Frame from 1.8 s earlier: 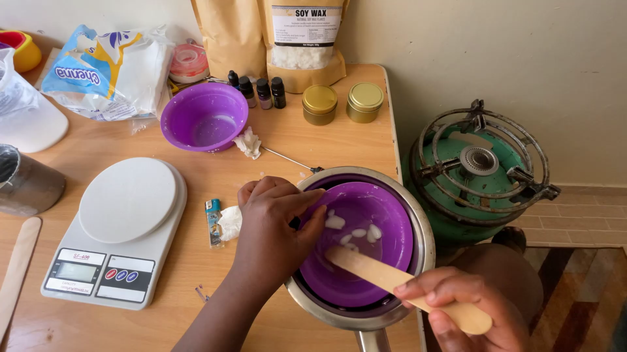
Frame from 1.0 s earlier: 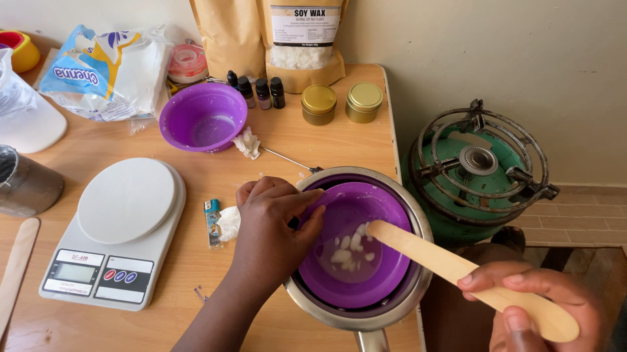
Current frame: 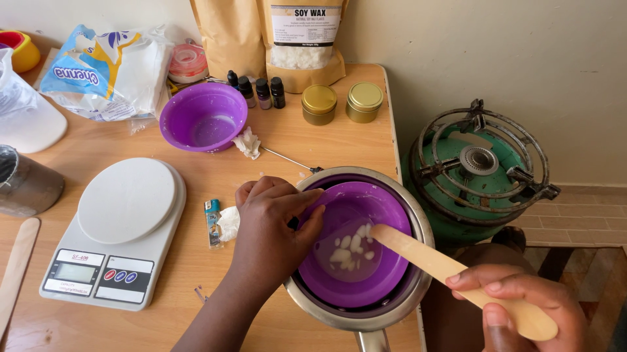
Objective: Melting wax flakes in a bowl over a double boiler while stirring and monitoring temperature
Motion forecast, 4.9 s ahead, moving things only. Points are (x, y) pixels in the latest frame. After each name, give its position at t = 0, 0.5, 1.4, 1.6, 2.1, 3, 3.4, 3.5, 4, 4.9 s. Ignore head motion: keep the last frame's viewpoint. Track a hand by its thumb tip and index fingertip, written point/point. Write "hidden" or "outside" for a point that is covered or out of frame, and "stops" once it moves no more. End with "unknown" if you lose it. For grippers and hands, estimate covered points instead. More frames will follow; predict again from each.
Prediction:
wooden stirring stick: (462, 281) (443, 274) (442, 283) (437, 273) (440, 288) (472, 292) (480, 292) (475, 290) (459, 288) (467, 289)
right hand: (492, 301)/(495, 290) (477, 302)/(475, 283) (468, 305)/(462, 283) (466, 296)/(462, 276) (467, 304)/(461, 282) (521, 311)/(506, 282) (532, 316)/(513, 283) (523, 312)/(506, 281) (502, 306)/(487, 276) (508, 313)/(492, 281)

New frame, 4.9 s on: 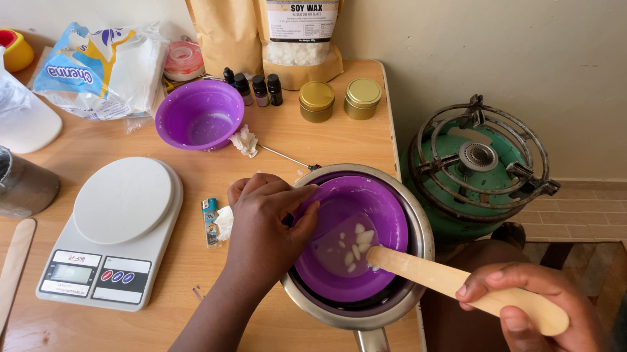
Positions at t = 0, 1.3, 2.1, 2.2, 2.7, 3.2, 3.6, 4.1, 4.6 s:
wooden stirring stick: (466, 287) (452, 283) (455, 286) (444, 284) (448, 283) (460, 288) (467, 287) (440, 281) (449, 282)
right hand: (508, 311)/(492, 279) (489, 302)/(475, 277) (500, 312)/(485, 285) (485, 307)/(475, 281) (485, 300)/(476, 281) (501, 304)/(491, 283) (518, 306)/(505, 281) (480, 297)/(469, 273) (494, 295)/(478, 272)

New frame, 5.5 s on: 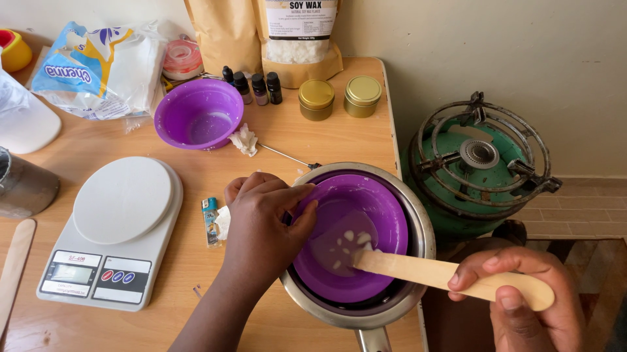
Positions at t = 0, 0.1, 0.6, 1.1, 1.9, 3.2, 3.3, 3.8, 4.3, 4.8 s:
wooden stirring stick: (453, 278) (450, 273) (454, 267) (463, 271) (467, 268) (469, 276) (470, 275) (446, 289) (451, 271) (458, 244)
right hand: (507, 293)/(493, 269) (509, 291)/(498, 267) (507, 276)/(493, 257) (517, 278)/(503, 259) (538, 280)/(520, 262) (530, 289)/(515, 266) (533, 289)/(516, 264) (502, 315)/(478, 267) (503, 284)/(479, 253) (522, 234)/(509, 217)

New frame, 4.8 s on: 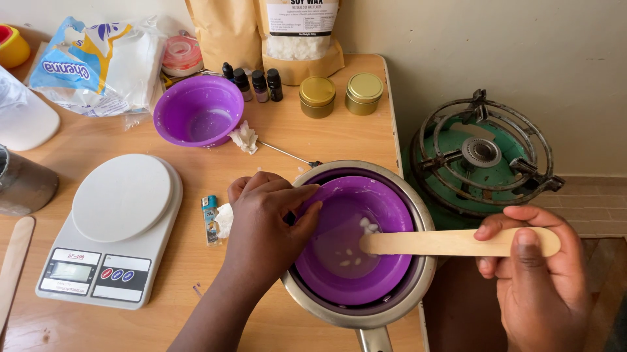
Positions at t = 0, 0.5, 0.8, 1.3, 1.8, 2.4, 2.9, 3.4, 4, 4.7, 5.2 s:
wooden stirring stick: (460, 243) (468, 241) (482, 243) (513, 249) (518, 262) (446, 266) (420, 269) (428, 264) (441, 270) (463, 266) (401, 264)
right hand: (526, 234)/(512, 217) (546, 229)/(528, 215) (565, 230)/(550, 218) (607, 238)/(592, 224) (616, 271)/(596, 250) (507, 290)/(502, 255) (464, 287)/(448, 275) (478, 302)/(448, 286) (483, 303)/(459, 289) (520, 306)/(500, 288) (436, 312)/(420, 300)

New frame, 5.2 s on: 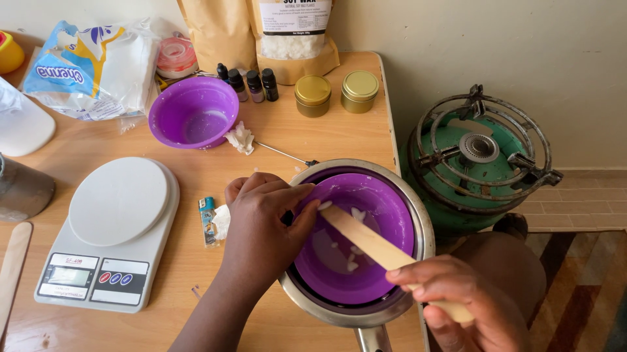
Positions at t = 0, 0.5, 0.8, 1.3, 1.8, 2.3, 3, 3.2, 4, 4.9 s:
wooden stirring stick: (397, 262) (450, 271) (404, 268) (448, 266) (417, 280) (404, 284) (384, 268) stops
blue lighter: (208, 221) (208, 221) (208, 221) (208, 221) (208, 221) (208, 221) (208, 221) (211, 218) (287, 347) (518, 288)
purple bowl with melting wax: (353, 238) (354, 237) (354, 236) (354, 236) (350, 246) (348, 246) (337, 226) stops
left hand: (317, 204)/(318, 196) (318, 204)/(318, 197) (319, 203)/(319, 196) (318, 201)/(320, 193) (316, 205)/(319, 191) (322, 209)/(318, 189) (193, 227)/(156, 250) (210, 246)/(204, 230) outside (518, 308)/(512, 299)
right hand: (432, 310)/(416, 299) (493, 298)/(483, 283) (446, 310)/(432, 293) (501, 301)/(486, 281) (462, 348)/(461, 320) outside/(465, 319) outside/(497, 322) outside/(494, 325) outside/(486, 336) (496, 216)/(488, 207)

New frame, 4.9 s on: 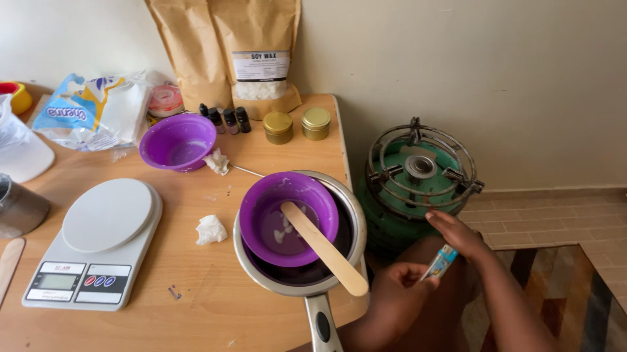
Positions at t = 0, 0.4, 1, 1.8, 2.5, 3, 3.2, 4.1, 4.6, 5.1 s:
blue lighter: (439, 265) (420, 234) (414, 233) (412, 229) (413, 228) (414, 229) (414, 229) (442, 199) hidden hidden
left hand: (437, 278)/(434, 273) (420, 245)/(418, 243) (414, 238)/(412, 241) (413, 239)/(408, 240) (414, 239)/(409, 239) (415, 239)/(409, 239) (416, 240)/(410, 238) (424, 244)/(419, 239) (415, 245)/(414, 249) (420, 246)/(418, 249)
right hand: (428, 215)/(427, 211) (415, 208)/(420, 208) (409, 202)/(414, 193) (403, 201)/(421, 194) (404, 199)/(422, 192) (403, 198)/(420, 192) (402, 199)/(422, 191) (443, 200)/(432, 197) (421, 144)/(444, 155) (571, 223)/(585, 208)

